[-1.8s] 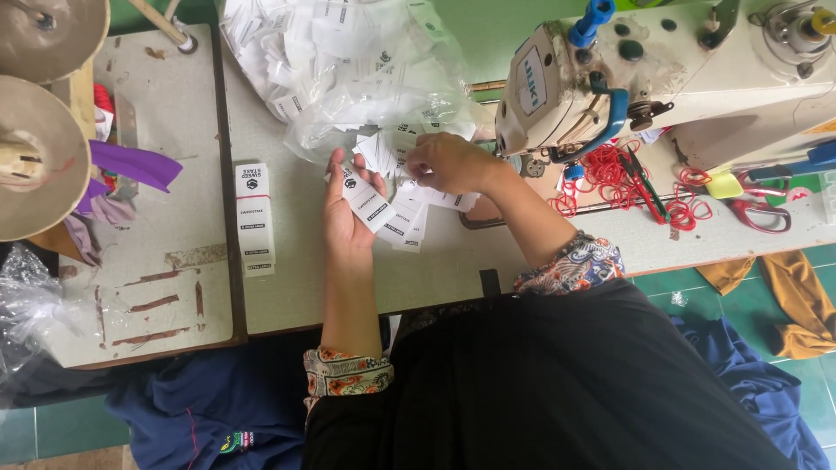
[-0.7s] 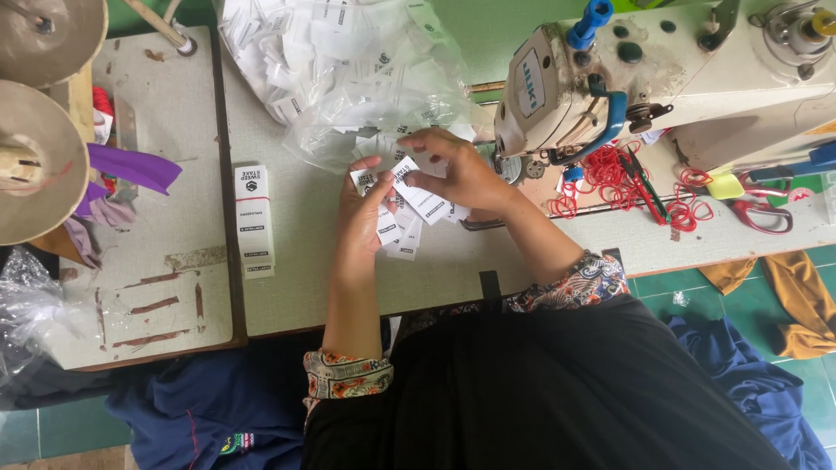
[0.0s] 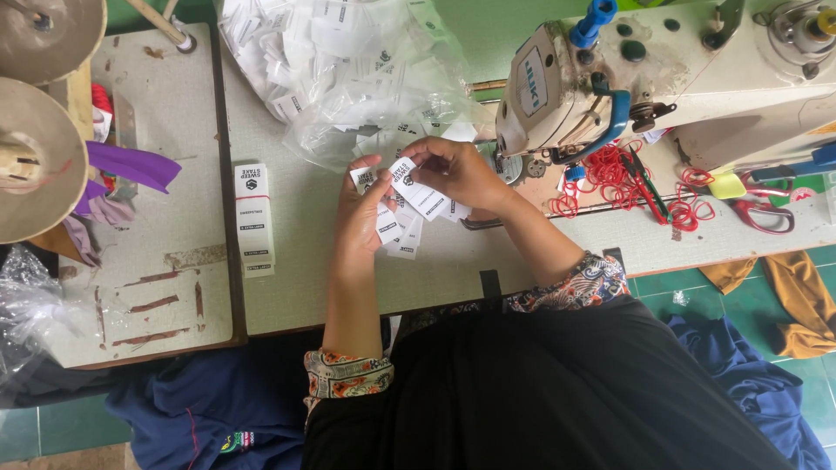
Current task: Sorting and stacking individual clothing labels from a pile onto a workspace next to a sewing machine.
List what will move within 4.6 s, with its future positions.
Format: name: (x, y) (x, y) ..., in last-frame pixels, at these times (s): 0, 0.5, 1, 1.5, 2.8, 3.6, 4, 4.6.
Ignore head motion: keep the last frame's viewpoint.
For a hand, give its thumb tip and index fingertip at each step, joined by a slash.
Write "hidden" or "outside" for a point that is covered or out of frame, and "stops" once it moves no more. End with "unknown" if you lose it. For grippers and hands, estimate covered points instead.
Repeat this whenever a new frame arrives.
stack of white clothing labels: (376, 205) (373, 205) (371, 206) (363, 203) (358, 192) stops
white printed clothing label: (418, 188) (416, 186) (390, 178) (367, 177) hidden hidden hidden hidden
white printed clothing label: hidden hidden hidden hidden hidden (429, 201) (359, 185) hidden
left hand: (391, 175)/(377, 161) (375, 164)/(369, 158) (327, 151)/(363, 148) (306, 167)/(345, 149) (325, 164)/(327, 148) (332, 167)/(327, 151) (318, 166)/(327, 151) (338, 168)/(325, 151)
right hand: (412, 175)/(403, 157) (414, 183)/(410, 174) (385, 164)/(382, 162) (365, 167)/(366, 159) (401, 202)/(393, 184) (424, 193)/(420, 190) (364, 182)/(367, 169) (422, 168)/(418, 165)

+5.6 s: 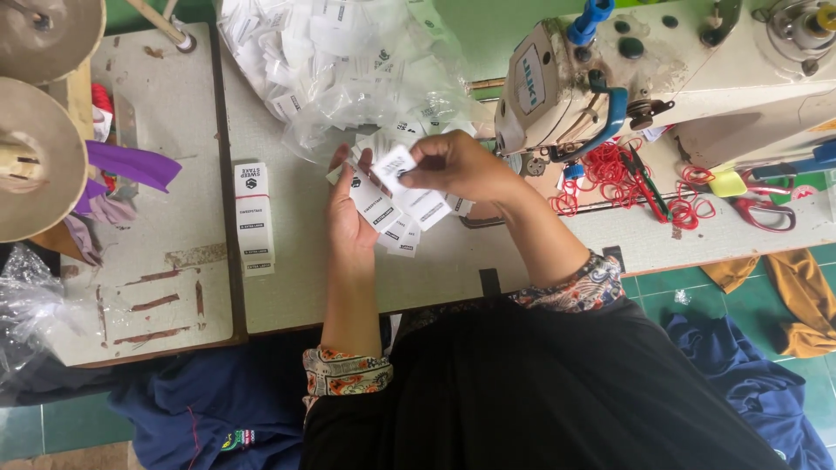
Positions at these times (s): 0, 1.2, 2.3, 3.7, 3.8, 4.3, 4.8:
left hand: (347, 164)/(341, 149) (340, 167)/(334, 153) (344, 166)/(338, 154) (334, 166)/(330, 154) (329, 165)/(330, 154) (331, 164)/(334, 155) (376, 168)/(362, 154)
right hand: (402, 178)/(409, 179) (431, 191)/(434, 172) (433, 175)/(435, 178) (415, 172)/(404, 159) (436, 163)/(427, 157) (424, 193)/(429, 172) (427, 178)/(425, 172)

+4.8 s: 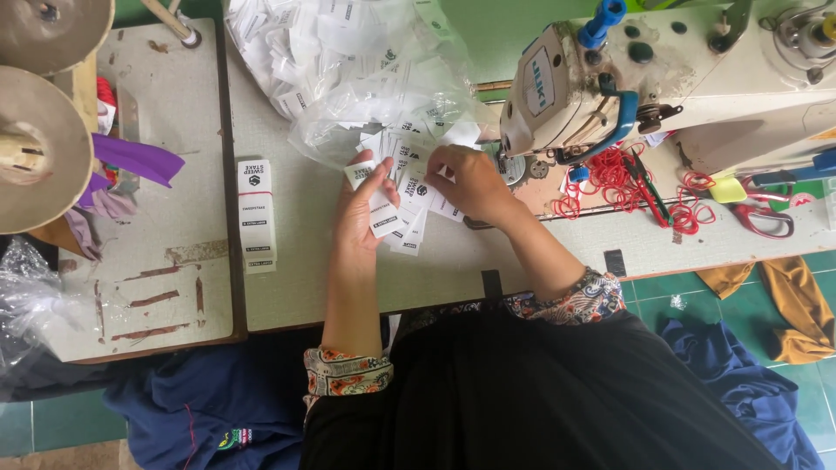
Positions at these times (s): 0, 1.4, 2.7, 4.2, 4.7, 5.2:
stack of white clothing labels: (375, 200) (377, 206) (381, 207) (358, 195) stops
white printed clothing label: (438, 197) (422, 194) (390, 194) hidden hidden hidden
left hand: (380, 168)/(367, 153) (394, 177)/(384, 166) (347, 153)/(388, 149) (326, 163)/(330, 151) stops
right hand: (431, 178)/(429, 172) (416, 173)/(391, 169) (384, 172)/(365, 153) (427, 158)/(416, 152) (424, 189)/(418, 169) (422, 190)/(420, 174)

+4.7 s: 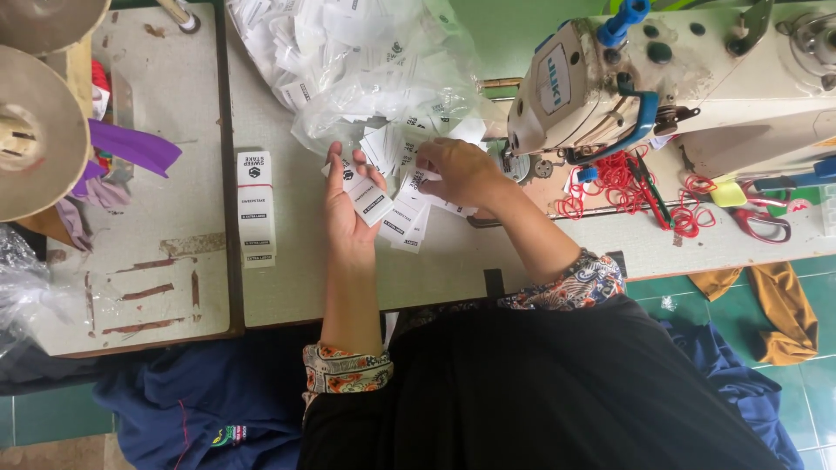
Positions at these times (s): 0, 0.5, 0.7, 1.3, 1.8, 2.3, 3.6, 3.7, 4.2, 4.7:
white printed clothing label: (441, 192) (432, 186) (432, 187) (367, 187) hidden hidden hidden hidden hidden hidden
right hand: (428, 186)/(422, 166) (427, 188)/(425, 171) (432, 184)/(427, 173) (369, 163)/(365, 149) (440, 167)/(436, 162) (439, 192)/(438, 175) (404, 155)/(394, 156) (423, 166)/(403, 162) (421, 179)/(407, 167) (426, 180)/(416, 166)

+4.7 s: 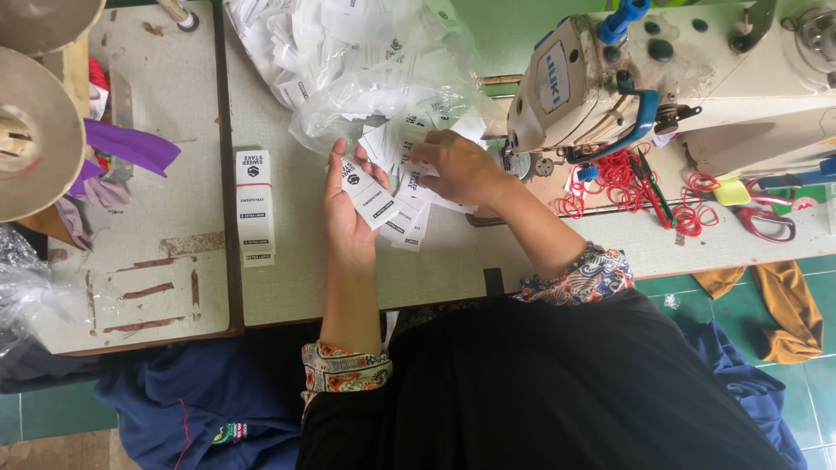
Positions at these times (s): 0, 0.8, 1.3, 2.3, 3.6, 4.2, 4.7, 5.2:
white printed clothing label: (441, 193) (433, 184) (432, 188) (414, 175) (428, 197) (380, 194) (371, 190) hidden
left hand: (333, 156)/(342, 143) (334, 154)/(342, 142) (346, 152)/(349, 141) (392, 158)/(369, 154) (378, 148)/(373, 154) (319, 147)/(367, 133) (315, 149)/(365, 129) (317, 153)/(333, 146)
right hand: (426, 179)/(416, 165) (425, 181)/(421, 166) (421, 171)/(418, 167) (413, 173)/(400, 138) (421, 174)/(418, 169) (373, 163)/(369, 163) (359, 160)/(355, 147) (383, 220)/(362, 191)

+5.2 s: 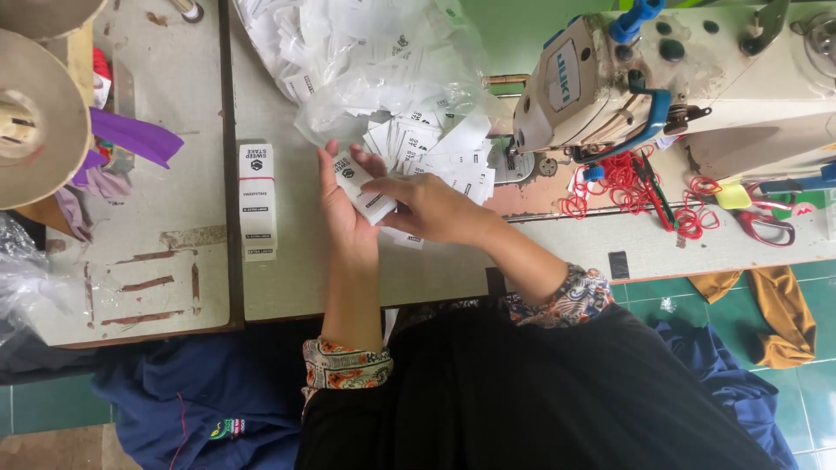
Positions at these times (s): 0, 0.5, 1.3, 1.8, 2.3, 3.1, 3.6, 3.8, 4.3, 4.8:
white printed clothing label: hidden (441, 189) (435, 186) (434, 184) (426, 180) hidden hidden hidden hidden hidden
white printed clothing label: hidden hidden hidden hidden hidden (435, 185) (438, 184) (438, 190) (368, 182) hidden
left hand: (320, 151)/(335, 143) (299, 160)/(322, 152) (319, 153)/(342, 141) (319, 153)/(343, 139) (329, 151)/(347, 140) (341, 153)/(348, 139) (339, 153)/(348, 140) (338, 154)/(347, 140) (308, 154)/(344, 134) (319, 151)/(333, 142)
right hand: (385, 219)/(365, 190) (450, 195)/(446, 177) (434, 189)/(435, 172) (438, 183)/(436, 172) (436, 169)/(432, 168) (443, 184)/(443, 165) (445, 185)/(443, 174) (449, 182)/(441, 170) (367, 166)/(366, 152) (397, 213)/(381, 174)

